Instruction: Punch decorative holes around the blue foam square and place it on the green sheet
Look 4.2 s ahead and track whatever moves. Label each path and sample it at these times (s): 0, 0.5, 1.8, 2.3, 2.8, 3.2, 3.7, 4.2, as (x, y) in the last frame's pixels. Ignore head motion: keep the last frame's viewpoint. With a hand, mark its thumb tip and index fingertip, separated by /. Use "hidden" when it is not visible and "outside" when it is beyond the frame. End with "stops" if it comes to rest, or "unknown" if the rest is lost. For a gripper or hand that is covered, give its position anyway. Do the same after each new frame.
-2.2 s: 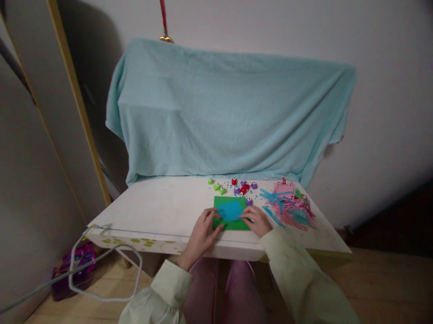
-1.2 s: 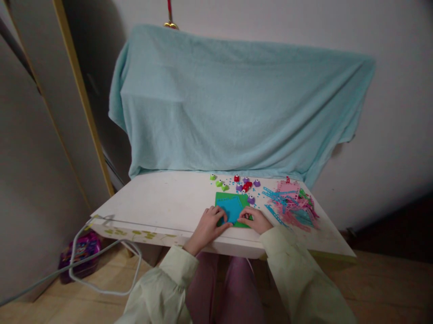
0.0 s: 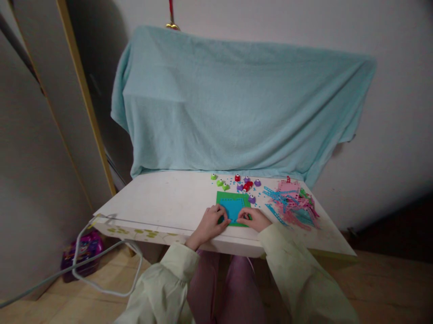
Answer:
left hand: (230, 220)/(228, 220) (230, 222)/(228, 221) (232, 221)/(228, 217) (232, 222)/(228, 217) (235, 221)/(229, 217) (233, 222)/(230, 217) (220, 224)/(223, 220) (228, 221)/(225, 220)

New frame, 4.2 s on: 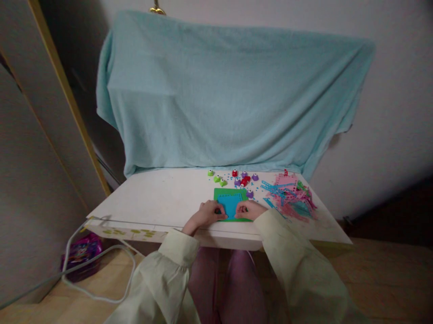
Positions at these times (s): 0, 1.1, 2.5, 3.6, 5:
left hand: (226, 216)/(224, 216) (226, 218)/(223, 214) (230, 219)/(223, 214) (221, 211)/(224, 210) (221, 217)/(223, 205)
right hand: (234, 218)/(237, 216) (246, 219)/(250, 212) (239, 218)/(236, 212) (233, 227)/(230, 218) (224, 217)/(223, 217)

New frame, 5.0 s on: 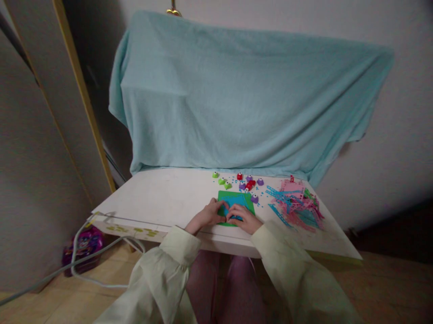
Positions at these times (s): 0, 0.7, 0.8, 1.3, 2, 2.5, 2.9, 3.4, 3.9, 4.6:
blue hole-punched strip: hidden (234, 219) (235, 218) (241, 218) (245, 217) (253, 220) (258, 219) (255, 217) (259, 219) (281, 200)
left hand: (225, 221)/(227, 209) (229, 218)/(228, 209) (229, 218)/(228, 208) (229, 218)/(228, 209) (229, 218)/(228, 209) (229, 217)/(228, 209) (229, 218)/(228, 209) (229, 218)/(228, 209) (229, 217)/(228, 209) (242, 218)/(241, 214)
right hand: (228, 221)/(227, 221) (239, 222)/(233, 215) (237, 222)/(234, 217) (238, 222)/(237, 223) (241, 220)/(239, 219) (254, 223)/(253, 223) (257, 222)/(253, 218) (250, 220)/(248, 220) (263, 221)/(262, 221) (281, 204)/(282, 197)

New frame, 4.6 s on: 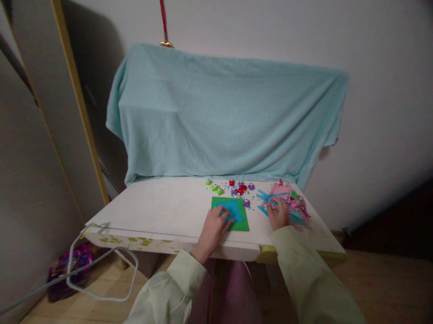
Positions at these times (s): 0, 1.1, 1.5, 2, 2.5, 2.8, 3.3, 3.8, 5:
left hand: (233, 221)/(232, 217) (234, 224)/(238, 222) (226, 220)/(231, 217) (220, 222)/(220, 217) (222, 221)/(221, 222) (223, 221)/(221, 222) (222, 220)/(220, 222) (222, 221)/(221, 221) (218, 227)/(230, 225)
right hand: (270, 205)/(270, 199) (270, 206)/(267, 206) (267, 210)/(264, 203) (234, 218)/(234, 218) (232, 222)/(234, 222) stops

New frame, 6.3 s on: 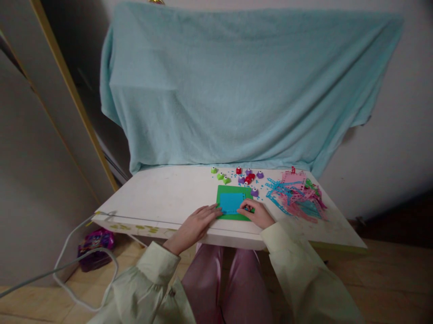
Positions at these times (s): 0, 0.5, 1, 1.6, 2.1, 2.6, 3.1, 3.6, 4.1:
left hand: (210, 223)/(224, 213) (218, 224)/(230, 215) (217, 223)/(229, 215) (229, 225)/(239, 214) (216, 225)/(229, 216) (211, 214)/(222, 214) (219, 208)/(221, 202) (218, 212)/(221, 202) (217, 213)/(221, 202)
right hand: (239, 210)/(242, 212) (241, 218)/(232, 213) (251, 221)/(242, 217) (252, 222)/(241, 216) (253, 221)/(242, 217) (256, 215)/(247, 211) (229, 217)/(227, 210) (221, 215)/(221, 214) (222, 217)/(222, 216)

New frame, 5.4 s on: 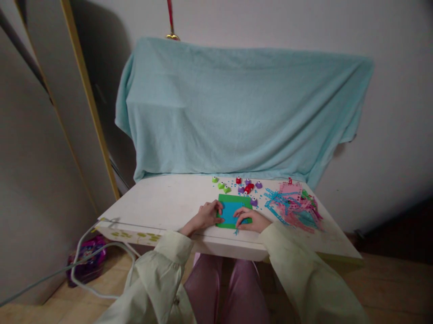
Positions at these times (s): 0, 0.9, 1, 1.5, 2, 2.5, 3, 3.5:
blue hole-punched strip: (237, 229) (240, 227) (241, 227) (245, 234) (254, 236) (262, 214) (275, 201) hidden
left hand: (222, 221)/(222, 210) (220, 227)/(235, 216) (222, 227)/(235, 217) unknown
right hand: (238, 229)/(236, 226) (241, 228)/(241, 227) (244, 228)/(243, 227) (242, 224)/(240, 224) (247, 225)/(246, 228) (265, 212)/(264, 211) (277, 202)/(281, 203) (266, 208)/(262, 203)

